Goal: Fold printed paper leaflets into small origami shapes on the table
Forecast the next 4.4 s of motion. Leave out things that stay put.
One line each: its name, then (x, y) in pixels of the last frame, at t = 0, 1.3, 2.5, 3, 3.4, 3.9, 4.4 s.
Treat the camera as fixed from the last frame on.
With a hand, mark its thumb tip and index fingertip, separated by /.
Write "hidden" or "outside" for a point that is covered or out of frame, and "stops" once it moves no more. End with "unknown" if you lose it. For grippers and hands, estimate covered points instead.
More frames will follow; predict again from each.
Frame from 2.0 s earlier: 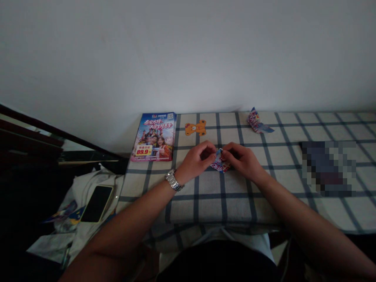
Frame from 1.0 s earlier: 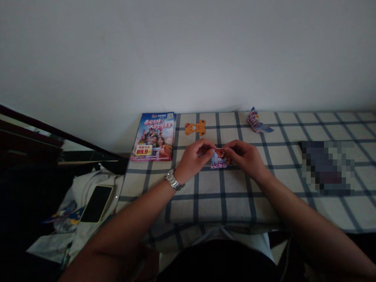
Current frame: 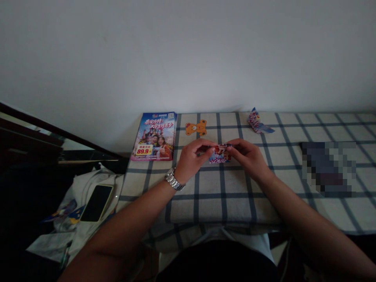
right hand: (227, 149)/(225, 147) (229, 148)/(228, 148) (226, 150)/(224, 155) (229, 145)/(233, 158) (223, 152)/(221, 152) (223, 152)/(223, 157) (223, 152)/(219, 151)

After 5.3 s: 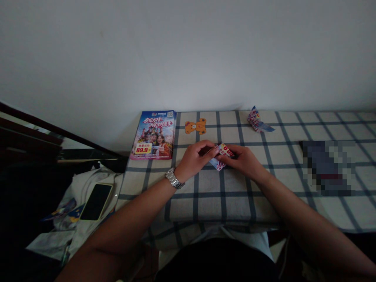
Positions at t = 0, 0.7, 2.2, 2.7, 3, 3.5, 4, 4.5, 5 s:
folded colorful printed paper leaflet: (221, 155) (221, 151) (216, 149) (214, 146) (215, 145) (220, 149) (221, 148) (223, 147) (224, 147)
left hand: (220, 150)/(218, 152) (221, 154)/(215, 154) (218, 152)/(211, 155) (215, 148)/(210, 151) (215, 146)/(211, 149) (220, 151)/(211, 156) (218, 150)/(213, 155) (220, 152)/(218, 155) (218, 149)/(217, 156)
right hand: (218, 158)/(219, 157) (222, 154)/(221, 152) (223, 152)/(222, 155) (226, 148)/(224, 154) (229, 144)/(224, 153) (222, 153)/(222, 153) (223, 151)/(223, 152) (223, 151)/(224, 152) (224, 149)/(226, 151)

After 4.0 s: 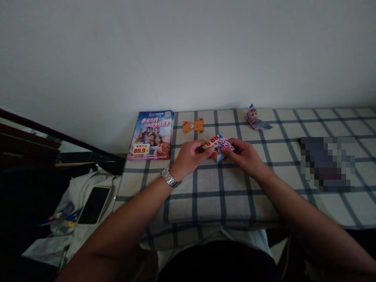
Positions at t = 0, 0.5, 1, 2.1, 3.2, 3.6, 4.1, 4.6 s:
folded colorful printed paper leaflet: (219, 146) (222, 146) (222, 146) (219, 139) (214, 150) (214, 149) (214, 146) (214, 145)
left hand: (216, 149)/(211, 154) (218, 151)/(216, 154) (216, 148)/(215, 155) (208, 142)/(211, 140) (207, 155)/(212, 147) (211, 158)/(215, 148) (211, 154)/(213, 152) (211, 147)/(211, 144)
right hand: (221, 149)/(221, 151) (221, 150)/(222, 151) (222, 148)/(225, 150) (228, 142)/(225, 139) (223, 157)/(216, 151) (222, 159)/(217, 155) (222, 155)/(220, 153) (221, 146)/(220, 146)

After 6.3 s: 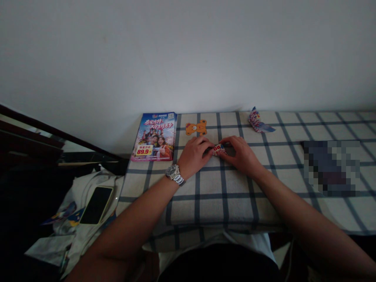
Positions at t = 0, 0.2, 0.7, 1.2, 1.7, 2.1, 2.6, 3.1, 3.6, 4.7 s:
right hand: (218, 153)/(220, 145) (218, 153)/(220, 146) (221, 151)/(222, 144) (226, 145)/(227, 146) (226, 146)/(227, 147) (225, 146)/(226, 148) stops

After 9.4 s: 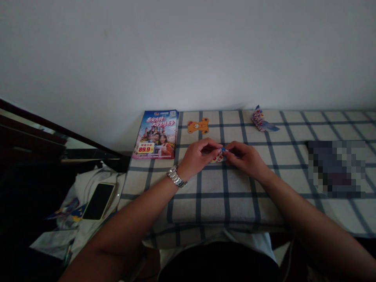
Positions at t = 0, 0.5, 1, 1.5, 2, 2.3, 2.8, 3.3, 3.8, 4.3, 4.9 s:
left hand: (222, 151)/(222, 150) (221, 150)/(217, 148) (221, 151)/(222, 150) (217, 147)/(218, 145) stops
right hand: (223, 154)/(224, 156) (225, 151)/(225, 151) (224, 152)/(225, 153) (229, 148)/(226, 146) (231, 145)/(225, 143) (231, 145)/(226, 145) (233, 143)/(225, 144) (227, 149)/(225, 153) (231, 145)/(226, 152) (233, 144)/(229, 147) (226, 151)/(223, 154)

